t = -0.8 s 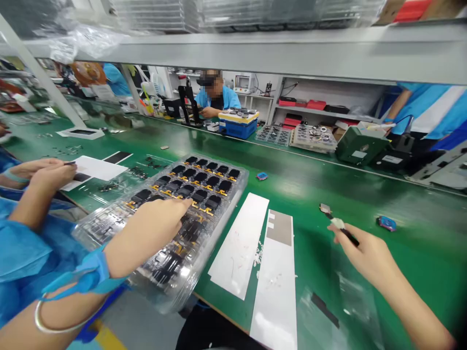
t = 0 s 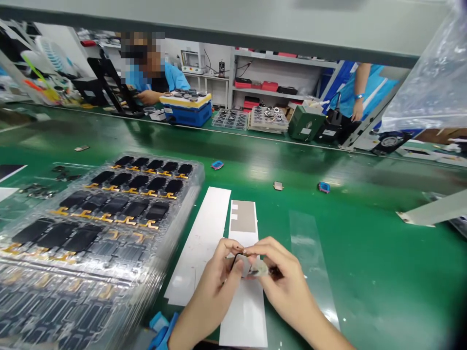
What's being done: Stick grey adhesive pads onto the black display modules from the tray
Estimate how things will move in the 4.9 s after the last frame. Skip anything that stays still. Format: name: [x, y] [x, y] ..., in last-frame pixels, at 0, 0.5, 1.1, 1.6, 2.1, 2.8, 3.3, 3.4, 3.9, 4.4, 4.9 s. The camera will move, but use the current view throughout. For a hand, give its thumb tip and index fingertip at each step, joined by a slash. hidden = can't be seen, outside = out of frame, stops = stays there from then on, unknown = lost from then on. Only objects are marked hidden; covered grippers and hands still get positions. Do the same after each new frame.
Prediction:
black tweezers with tape wrap: [261, 269] [248, 294] [268, 260] [269, 251] [264, 258] [264, 265] [291, 215] [285, 218] [281, 218] [331, 251] [313, 275]
black display module: [240, 263] [231, 266] [226, 262] [230, 268] [230, 265] [231, 266] hidden hidden hidden [247, 251] [250, 261]
grey adhesive pad: hidden hidden hidden hidden hidden hidden hidden hidden [251, 229] [267, 245] [253, 261]
left hand: [242, 256]/[244, 256] [240, 262]/[243, 264] [233, 256]/[237, 263] [238, 265]/[238, 268] [236, 263]/[237, 266] [237, 264]/[236, 265] [250, 260]/[257, 252] [252, 259]/[259, 248] [252, 259]/[262, 242] [253, 246]/[252, 249] [253, 257]/[252, 258]
right hand: [254, 261]/[243, 255] [256, 263]/[242, 256] [255, 256]/[254, 261] [241, 260]/[243, 273] [236, 260]/[240, 271] [239, 262]/[243, 273] [277, 216]/[273, 222] [268, 219]/[271, 221] [264, 220]/[269, 221] [304, 244]/[309, 245] [288, 264]/[292, 267]

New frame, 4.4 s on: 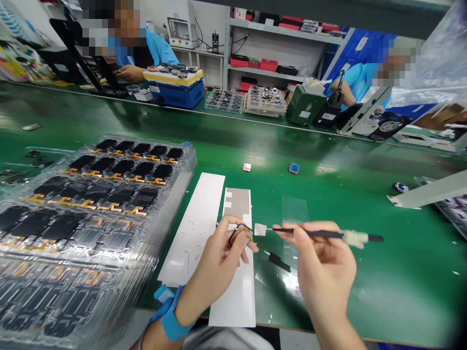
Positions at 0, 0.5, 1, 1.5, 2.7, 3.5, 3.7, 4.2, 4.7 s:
black tweezers with tape wrap: [325, 234] [305, 257] [299, 257] [299, 258] [336, 281] [333, 294] [321, 281] [313, 271] [311, 268]
black display module: [240, 235] [242, 246] [240, 250] [241, 250] hidden [254, 257] [252, 250] [251, 245] [251, 243]
grey adhesive pad: [260, 229] [246, 245] [242, 251] [243, 252] hidden hidden hidden hidden hidden
left hand: [246, 231]/[246, 233] [246, 242]/[245, 242] [236, 240]/[244, 246] [236, 240]/[243, 247] [276, 288]/[287, 282] [253, 256]/[272, 239] [252, 252]/[267, 227] [252, 251]/[262, 224] [249, 251]/[259, 223]
right hand: [297, 228]/[303, 229] [281, 248]/[285, 250] [276, 250]/[280, 253] [275, 250]/[278, 253] [312, 275]/[313, 274] [293, 271]/[303, 277] [286, 264]/[296, 268] [281, 258]/[289, 261] [279, 255]/[287, 258]

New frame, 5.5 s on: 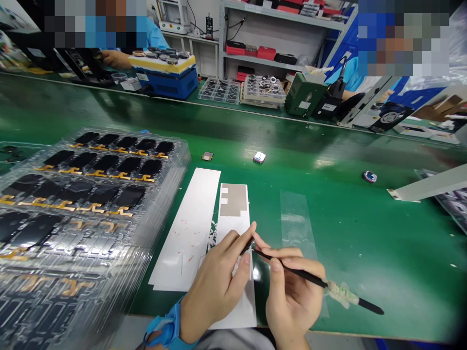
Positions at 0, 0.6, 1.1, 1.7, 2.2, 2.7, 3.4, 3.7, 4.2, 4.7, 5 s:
black tweezers with tape wrap: [315, 279] [283, 267] [294, 154] [302, 224] [268, 282] [254, 287] [238, 284] [238, 279] [257, 241] [263, 234] [264, 234]
black display module: [247, 246] [242, 255] [281, 161] [265, 158] stops
black display module: [35, 229] [35, 229] [15, 229] [13, 248] [222, 252] [218, 250] [221, 252] [220, 253] [214, 249] [223, 253] [224, 253]
left hand: [247, 252]/[257, 223] [245, 243]/[251, 216] [6, 248]/[19, 221] [25, 254]/[61, 195] [232, 245]/[230, 250] [232, 241]/[232, 248] [230, 243]/[235, 249] [230, 244]/[233, 249] [218, 237]/[218, 244] [230, 247]/[228, 249] [229, 247]/[228, 249]
right hand: [277, 261]/[285, 266] [254, 249]/[255, 256] [285, 158]/[293, 161] [275, 220]/[276, 222] [238, 259]/[238, 250] [243, 248]/[238, 253] [243, 245]/[233, 239] [240, 246]/[231, 245] [252, 243]/[238, 241] [232, 241]/[237, 256] [231, 244]/[233, 257]

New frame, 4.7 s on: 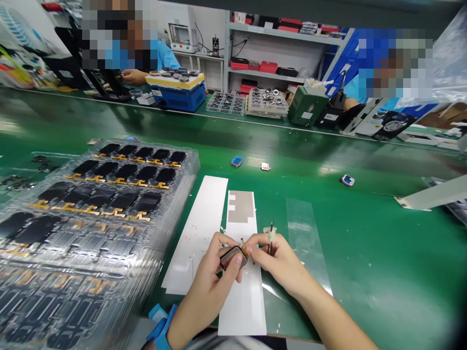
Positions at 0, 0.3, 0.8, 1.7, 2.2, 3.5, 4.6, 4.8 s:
black tweezers with tape wrap: [271, 240] [272, 240] [269, 252] [287, 216] [273, 209] [310, 260] [306, 258] [306, 257]
black display module: [233, 258] [234, 258] [232, 258] [236, 249] hidden [245, 249] stops
grey adhesive pad: hidden hidden hidden hidden [243, 219] [247, 250] stops
left hand: [240, 252]/[237, 255] [238, 253]/[237, 255] [235, 250]/[238, 255] [237, 246]/[240, 254] [248, 246]/[256, 233] [240, 240]/[249, 247] stops
right hand: [242, 245]/[247, 261] [241, 248]/[242, 262] [241, 251]/[241, 260] [271, 214]/[261, 230] [256, 208]/[260, 213] [281, 249]/[284, 252] stops

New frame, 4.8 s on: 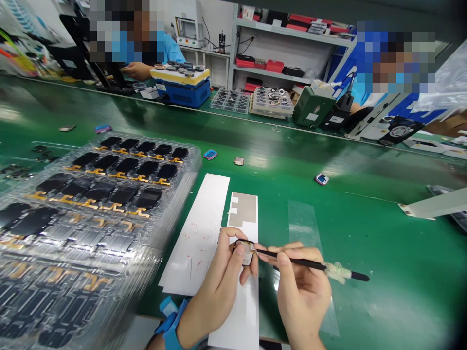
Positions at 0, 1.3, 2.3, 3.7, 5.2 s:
black tweezers with tape wrap: [310, 263] [350, 297] [352, 296] [364, 303] [345, 311]
black display module: [244, 252] hidden hidden [277, 291] [268, 264]
left hand: [242, 241]/[248, 249] [286, 298]/[295, 290] [283, 290]/[291, 283] [283, 291]/[290, 295] [270, 269]/[278, 239]
right hand: [282, 253]/[285, 256] [319, 285]/[320, 286] [322, 282]/[324, 284] [331, 284]/[339, 288] [302, 283]/[312, 289]

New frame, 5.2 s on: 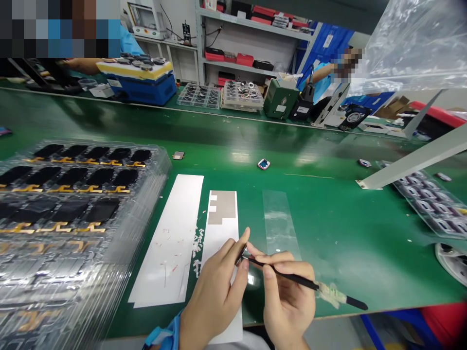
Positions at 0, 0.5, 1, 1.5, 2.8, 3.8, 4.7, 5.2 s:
black tweezers with tape wrap: [305, 282] [301, 280] [301, 281] [300, 281] [299, 281] [253, 229] [284, 178] [273, 195]
black display module: [242, 255] [242, 253] [243, 252] [242, 253] [243, 254] [232, 233] [262, 162] [262, 162]
black display module: hidden hidden hidden hidden hidden hidden outside [129, 220]
left hand: [244, 259]/[251, 229] [243, 256]/[248, 229] [240, 254]/[248, 227] [239, 256]/[248, 228] [240, 255]/[249, 225] [224, 245]/[228, 218] outside [113, 241]/[133, 236]
right hand: [270, 266]/[277, 270] [267, 265]/[274, 269] [268, 264]/[275, 268] [267, 265]/[271, 270] [266, 265]/[270, 270] [228, 237]/[237, 244] [274, 179]/[281, 183] [265, 188]/[268, 194]

